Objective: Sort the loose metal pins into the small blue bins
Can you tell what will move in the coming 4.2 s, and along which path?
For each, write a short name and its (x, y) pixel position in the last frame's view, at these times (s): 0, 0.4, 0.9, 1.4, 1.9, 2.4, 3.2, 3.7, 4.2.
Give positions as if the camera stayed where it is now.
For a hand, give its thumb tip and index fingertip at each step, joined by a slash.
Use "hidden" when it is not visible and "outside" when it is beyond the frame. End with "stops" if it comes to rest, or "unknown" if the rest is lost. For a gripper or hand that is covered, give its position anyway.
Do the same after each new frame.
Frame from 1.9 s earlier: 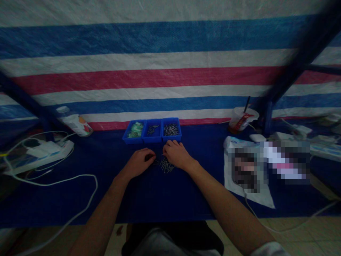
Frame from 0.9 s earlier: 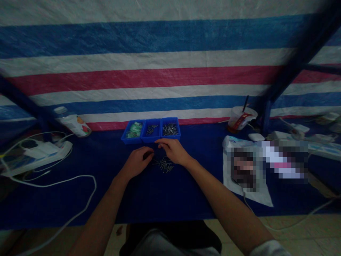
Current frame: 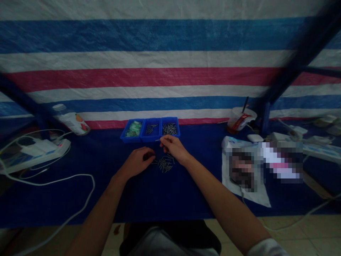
thin metal pin: hidden hidden hidden hidden hidden (154, 148) (164, 136) hidden hidden
left hand: (155, 156)/(155, 155) (155, 160)/(156, 159) (156, 158)/(156, 159) (154, 155)/(156, 157) (155, 152)/(156, 156) (152, 149)/(153, 149) (148, 146)/(148, 142) (154, 150)/(155, 150) (153, 150)/(151, 146)
right hand: (159, 138)/(160, 142) (161, 136)/(165, 144) (159, 144)/(159, 146) (155, 162)/(158, 159) (157, 154)/(158, 156) (154, 146)/(157, 151) (162, 135)/(162, 137) (158, 148)/(157, 147) (155, 153)/(148, 149)

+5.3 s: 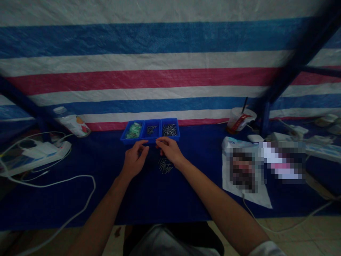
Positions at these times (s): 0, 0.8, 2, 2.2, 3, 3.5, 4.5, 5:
thin metal pin: hidden hidden hidden hidden hidden hidden (149, 146) (157, 142)
left hand: (148, 147)/(148, 142) (158, 158)/(160, 155) (153, 153)/(156, 153) (151, 152)/(154, 154) (152, 152)/(154, 155) (151, 147)/(150, 156) (142, 142)/(145, 149) (141, 141)/(143, 148)
right hand: (155, 141)/(154, 140) (208, 146)/(209, 146) (153, 167)/(157, 153) (151, 162)/(154, 155) (152, 156)/(155, 155) (149, 154)/(150, 154) (152, 146)/(152, 145) (157, 140)/(155, 142)

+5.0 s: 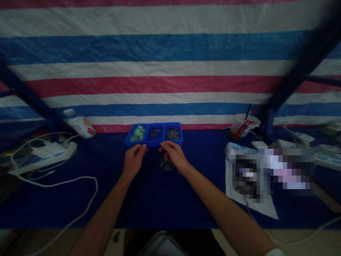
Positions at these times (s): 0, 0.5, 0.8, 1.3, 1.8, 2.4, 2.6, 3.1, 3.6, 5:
thin metal pin: hidden hidden hidden hidden hidden hidden hidden (162, 151) (158, 139) (158, 146)
left hand: (145, 144)/(147, 151) (151, 148)/(151, 152) stops
right hand: (161, 144)/(159, 146) (161, 159)/(160, 159) (160, 159)/(161, 159) (160, 160)/(161, 160) (160, 160)/(161, 161) (165, 159)/(158, 157) (165, 157)/(157, 154) (162, 144)/(165, 153) (161, 140)/(158, 139) (160, 145)/(159, 144)

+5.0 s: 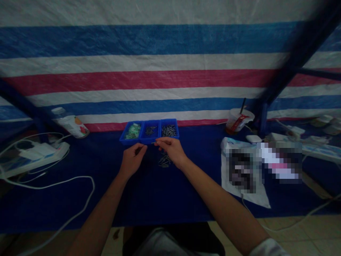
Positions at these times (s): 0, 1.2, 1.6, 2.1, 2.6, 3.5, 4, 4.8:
left hand: (147, 146)/(147, 150) (148, 147)/(148, 150) (149, 147)/(149, 150) (150, 148)/(152, 152) (153, 153)/(151, 158) (148, 153)/(146, 156) (141, 143)/(140, 149) (147, 146)/(146, 150)
right hand: (155, 142)/(154, 141) (163, 150)/(162, 152) (165, 152)/(161, 151) (156, 152)/(148, 145) (152, 156)/(151, 150) (151, 151)/(149, 151) (155, 142)/(154, 147) (168, 151)/(161, 150)

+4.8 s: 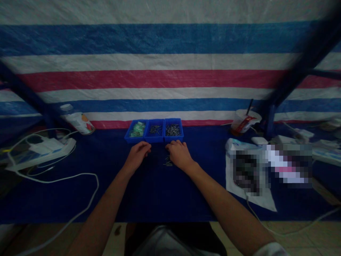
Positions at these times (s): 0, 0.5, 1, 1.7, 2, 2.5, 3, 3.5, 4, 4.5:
thin metal pin: hidden (159, 144) (165, 140) hidden hidden hidden hidden hidden hidden hidden
left hand: (152, 145)/(151, 149) (153, 146)/(151, 149) (152, 145)/(150, 148) (150, 144)/(149, 147) (151, 145)/(149, 148) (151, 145)/(149, 148) (150, 145)/(149, 148) (151, 145)/(149, 148) (154, 148)/(154, 149) (157, 150)/(156, 153)
right hand: (172, 151)/(166, 149) (160, 145)/(160, 143) (165, 136)/(166, 143) (164, 134)/(162, 137) (167, 149)/(167, 149) (167, 152)/(168, 152) (168, 152)/(166, 152) (169, 153)/(162, 151) (162, 151)/(159, 150) (160, 144)/(162, 151)

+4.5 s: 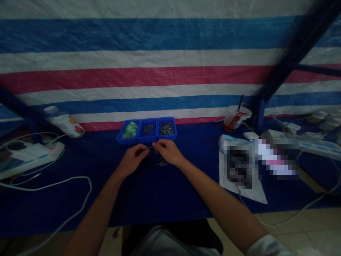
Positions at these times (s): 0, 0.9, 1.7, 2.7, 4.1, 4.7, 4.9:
left hand: (150, 150)/(149, 153) (145, 146)/(145, 149) (157, 166)/(158, 164) (155, 159)/(155, 160) (149, 150)/(150, 150) (144, 147)/(145, 149) (145, 148)/(146, 150)
right hand: (152, 143)/(155, 151) (164, 153)/(162, 151) (165, 153)/(162, 153) (166, 151)/(158, 150) (153, 143)/(156, 149) (163, 150)/(164, 148) (168, 149)/(162, 148)

